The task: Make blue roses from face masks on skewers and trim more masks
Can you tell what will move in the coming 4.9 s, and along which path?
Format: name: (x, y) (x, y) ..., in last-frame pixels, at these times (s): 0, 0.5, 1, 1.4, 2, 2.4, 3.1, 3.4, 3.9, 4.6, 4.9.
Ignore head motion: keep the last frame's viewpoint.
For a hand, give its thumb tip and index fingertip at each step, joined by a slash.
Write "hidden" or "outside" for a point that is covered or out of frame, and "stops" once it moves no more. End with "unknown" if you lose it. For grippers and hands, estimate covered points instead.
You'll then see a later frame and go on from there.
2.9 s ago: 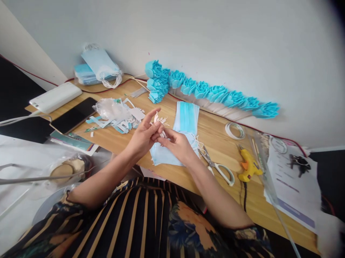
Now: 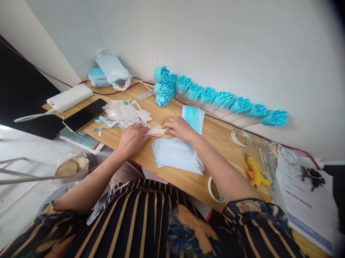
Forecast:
bundle of white elastic ear loops: (156, 132) (159, 129) (163, 130) (166, 130) stops
stack of blue face masks: (177, 155) (177, 155) (177, 155) (177, 155) (177, 155) (171, 151) (167, 155) (166, 157) (181, 151) (175, 157) (179, 161)
left hand: (151, 133)/(148, 132) (149, 124)/(150, 124) (149, 125)/(146, 131) (163, 134)/(160, 128) (178, 151)/(176, 148) (169, 162)/(171, 159) (170, 146)/(167, 141) (173, 152)/(167, 146) (185, 155)/(176, 153) (179, 158)/(187, 152) (190, 159)/(187, 160)
right hand: (164, 133)/(162, 130) (169, 128)/(165, 124) (186, 118)/(180, 117) (173, 134)/(174, 134) (201, 145)/(204, 146) (194, 167)/(202, 162) (182, 174)/(178, 165) (177, 173)/(174, 167) (192, 164)/(206, 132) (195, 167)/(211, 140) (204, 168)/(214, 137)

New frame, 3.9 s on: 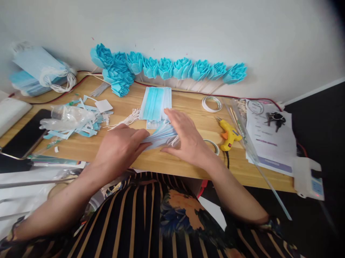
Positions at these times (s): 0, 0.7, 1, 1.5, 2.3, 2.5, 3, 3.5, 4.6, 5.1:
stack of blue face masks: (156, 137) (154, 145) (157, 147) (140, 150) (135, 150) (138, 142) (149, 126) (165, 116) (166, 117) (157, 134)
left hand: (149, 142)/(142, 142) (150, 146)/(156, 137) (148, 145)/(151, 146) (143, 142)/(146, 141) (140, 140)/(146, 135) (143, 133)/(145, 129) (144, 107)/(146, 112) (124, 101)/(148, 125) (149, 130)/(143, 146) (142, 152)/(137, 165)
right hand: (160, 147)/(160, 111) (168, 148)/(171, 117) (172, 147)/(169, 113) (173, 149)/(173, 153) (185, 142)/(184, 145) (193, 140)/(193, 146) (166, 95)/(164, 105) (134, 138)/(139, 151) (188, 139)/(178, 131) (166, 128)/(162, 120)

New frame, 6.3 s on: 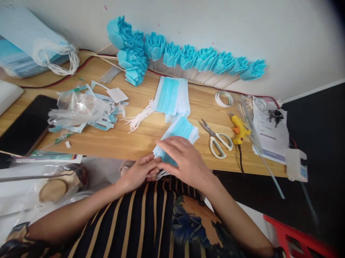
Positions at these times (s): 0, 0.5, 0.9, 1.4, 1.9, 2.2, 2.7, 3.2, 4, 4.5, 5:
stack of blue face masks: (178, 136) (178, 138) (177, 138) (177, 138) (177, 139) (185, 147) (184, 153) (182, 140) stops
white-handled scissors: (215, 138) (215, 138) (215, 138) (215, 138) (215, 138) (215, 138) (215, 138) (214, 137) (220, 144) (211, 179) (187, 175)
left hand: (163, 158)/(156, 166) (154, 162)/(154, 169) (157, 166)/(157, 172) (156, 165)/(155, 171) (154, 166)/(152, 175) (155, 163)/(153, 172) (156, 158)/(153, 168) (164, 144)/(156, 156) (164, 147)/(155, 160) stops
right hand: (158, 162)/(156, 143) (155, 168)/(150, 144) (159, 171)/(150, 149) (158, 167)/(153, 153) (158, 167)/(154, 148) (156, 167)/(145, 158) (165, 170)/(158, 150) (221, 149)/(220, 134) (222, 150)/(220, 138) (238, 189)/(193, 169) (196, 187)/(171, 175)

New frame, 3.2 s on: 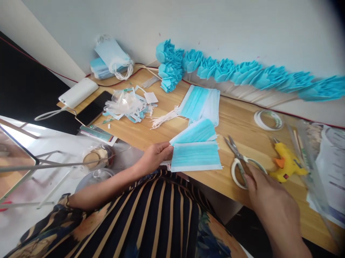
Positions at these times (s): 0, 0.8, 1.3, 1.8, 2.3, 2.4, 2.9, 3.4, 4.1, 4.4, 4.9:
stack of blue face masks: (195, 148) (195, 152) (194, 151) (193, 150) (195, 144) (196, 144) (202, 147) (213, 147) (222, 146) (216, 148) (220, 153)
white-handled scissors: (241, 160) (248, 173) (219, 202) (191, 185) (194, 183) (193, 182) (197, 184) (208, 188) (225, 191) (226, 196) (233, 200)
left hand: (176, 146)/(166, 155) (175, 149)/(165, 159) (175, 149)/(166, 159) (175, 148)/(165, 157) (176, 145)/(163, 157) (176, 144)/(165, 160) (176, 133)/(177, 159) (192, 137)/(185, 163) (207, 156)/(198, 152) (208, 170)/(214, 133) (216, 178)/(225, 167)
right hand: (245, 176)/(247, 158) (247, 179)/(248, 163) (245, 220)/(199, 181) (193, 195)/(175, 178) (193, 188)/(179, 175) (194, 189)/(178, 175) (201, 194)/(180, 174) (214, 199)/(187, 178) (233, 203)/(199, 178) (240, 210)/(198, 182) (252, 218)/(201, 184)

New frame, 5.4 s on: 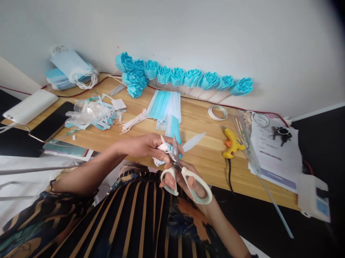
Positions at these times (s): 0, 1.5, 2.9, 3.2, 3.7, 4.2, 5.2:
stack of blue face masks: (176, 138) (170, 130) (159, 158) (181, 149) (172, 154) (166, 155) (157, 142)
white-handled scissors: (180, 171) (186, 164) (196, 172) stops
left hand: (173, 163)/(181, 162) (178, 147)/(173, 154) (150, 149)/(159, 150) (140, 127)/(144, 128) (153, 158)/(158, 160) (143, 165)/(144, 175) (141, 166)/(143, 175)
right hand: (193, 178)/(165, 170) (197, 170)/(172, 161) (154, 166)/(155, 154) (173, 146)/(183, 148) (165, 154)/(172, 154) unknown

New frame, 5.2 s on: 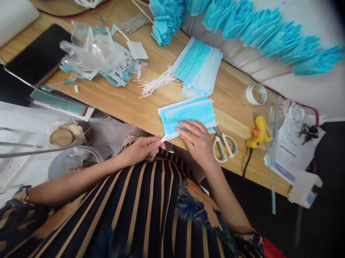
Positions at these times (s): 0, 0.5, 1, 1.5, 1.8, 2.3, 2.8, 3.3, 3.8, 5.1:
stack of blue face masks: (187, 117) (182, 120) (180, 122) (183, 125) (184, 124) (183, 125) (187, 124) (187, 126) (186, 126) (205, 138)
white-handled scissors: (220, 138) (220, 138) (220, 138) (220, 140) (220, 137) (209, 178) (188, 171) (183, 167) (184, 167) (192, 161)
left hand: (166, 142)/(164, 150) (169, 144)/(161, 152) (164, 146)/(160, 153) (169, 147)/(161, 154) (170, 146)/(165, 153) (167, 141)/(158, 154) (170, 139)/(160, 154) (172, 138)/(163, 157) (167, 133)/(168, 151) (194, 147)/(179, 152)
right hand: (181, 135)/(173, 130) (177, 142)/(170, 136) (176, 143)/(170, 138) (218, 147)/(218, 137) (220, 144)/(224, 134) (220, 208)/(195, 167) (188, 189)/(175, 159) (183, 179)/(169, 158) (194, 180)/(170, 162) (208, 172)/(174, 151)

